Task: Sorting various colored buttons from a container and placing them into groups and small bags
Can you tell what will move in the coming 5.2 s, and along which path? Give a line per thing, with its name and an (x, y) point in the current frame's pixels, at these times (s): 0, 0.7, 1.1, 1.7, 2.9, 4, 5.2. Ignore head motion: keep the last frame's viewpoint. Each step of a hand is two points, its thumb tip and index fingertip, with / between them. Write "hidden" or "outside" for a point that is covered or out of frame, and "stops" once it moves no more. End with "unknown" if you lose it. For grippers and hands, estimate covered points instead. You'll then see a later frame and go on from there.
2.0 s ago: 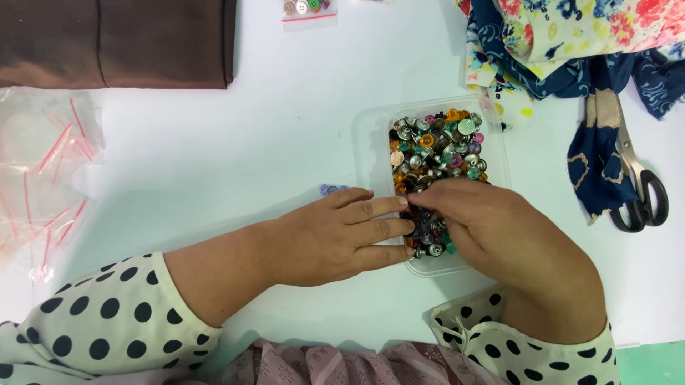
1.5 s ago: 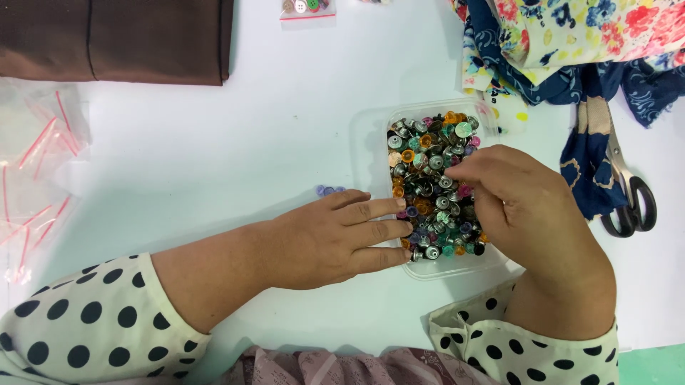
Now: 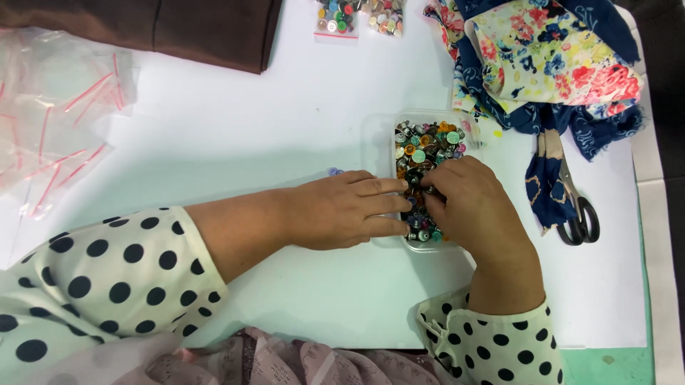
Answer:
left hand: (367, 233)/(403, 224) (312, 207)/(321, 190) (302, 183)/(318, 165) (289, 176)/(315, 154) (292, 190)/(309, 171) stops
right hand: (428, 192)/(424, 181) (410, 206)/(386, 203) (282, 223)/(278, 223) (317, 201)/(302, 173) (385, 181)/(378, 176) (426, 182)/(422, 169) (387, 184)/(383, 182)

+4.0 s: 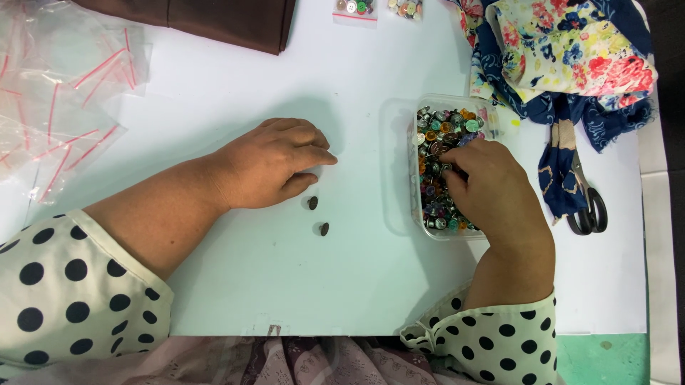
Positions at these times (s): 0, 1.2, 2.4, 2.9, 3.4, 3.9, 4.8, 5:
right hand: (448, 170)/(444, 157) (415, 172)/(411, 169) (400, 182)/(397, 175) stops

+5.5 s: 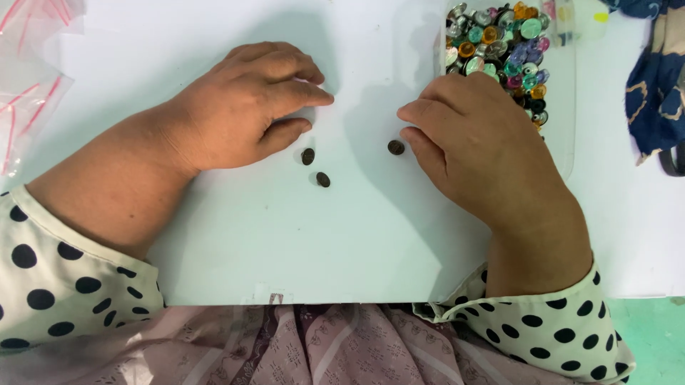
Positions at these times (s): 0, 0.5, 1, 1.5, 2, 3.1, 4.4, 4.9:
right hand: (410, 126)/(407, 115) (410, 128)/(409, 119) (411, 126)/(410, 119) (448, 103)/(431, 91) (471, 86)/(454, 79) (530, 70)/(520, 50) (479, 108)/(474, 98) (468, 121)/(470, 99)

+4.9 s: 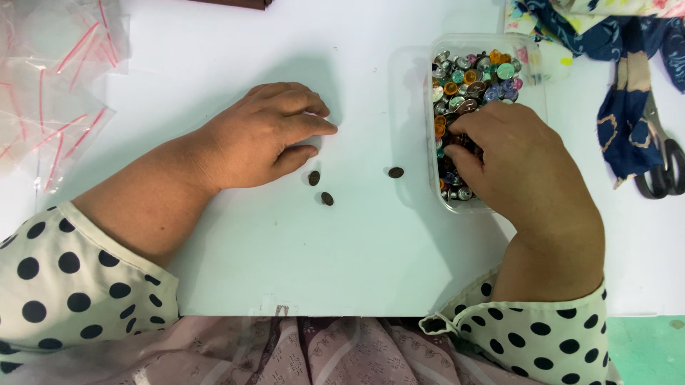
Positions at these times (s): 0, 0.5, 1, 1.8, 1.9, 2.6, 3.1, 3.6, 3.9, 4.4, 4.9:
left hand: (311, 148)/(331, 127) (310, 147)/(332, 127) (310, 147)/(333, 127) (310, 148)/(331, 128) (310, 149)/(332, 127) (314, 153)/(322, 137) (313, 146)/(312, 146) (314, 154)/(308, 152) (313, 153)/(309, 153) (312, 153)/(309, 152) (311, 158)/(316, 146)

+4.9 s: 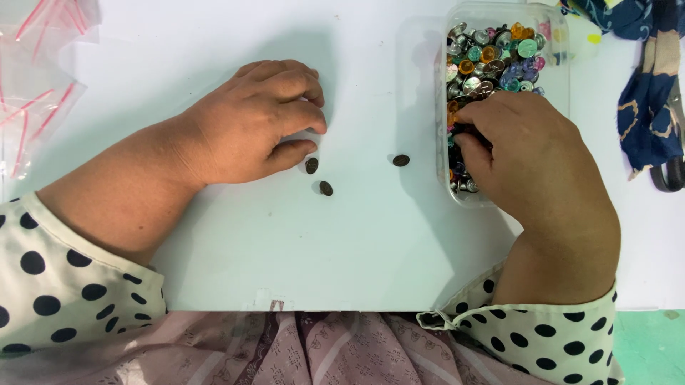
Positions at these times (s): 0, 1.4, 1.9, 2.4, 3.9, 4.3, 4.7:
left hand: (310, 142)/(316, 129) (309, 146)/(318, 131) (311, 145)/(319, 130) (310, 144)/(318, 129) (316, 136)/(320, 125) (323, 132)/(329, 122) (322, 132)/(329, 119)
right hand: (470, 132)/(460, 121) (466, 141)/(469, 132) (470, 143)/(467, 142) (480, 135)/(464, 130) (471, 141)/(462, 134) (466, 141)/(476, 159) (475, 140)/(482, 166)

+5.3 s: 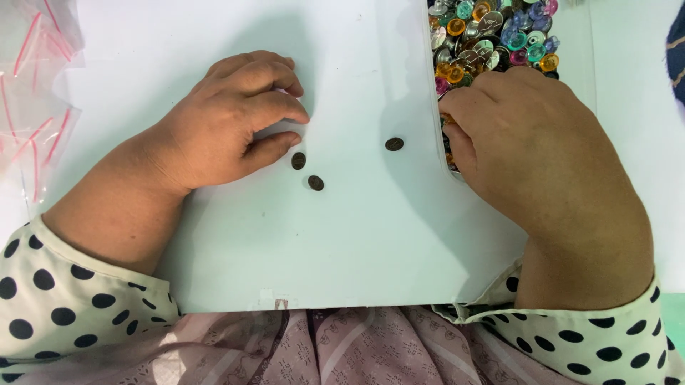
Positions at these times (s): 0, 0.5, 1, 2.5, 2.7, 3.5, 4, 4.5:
left hand: (299, 130)/(299, 119) (298, 130)/(300, 119) (297, 129)/(299, 118) (292, 135)/(296, 121) (291, 133)/(294, 120) (288, 136)/(297, 115) stops
right hand: (459, 110)/(466, 131) (462, 117)/(474, 139) (462, 117)/(474, 138) (456, 123)/(450, 112) (473, 102)/(465, 90) (448, 121)/(448, 107) (500, 69)/(492, 39) (498, 63)/(494, 36)

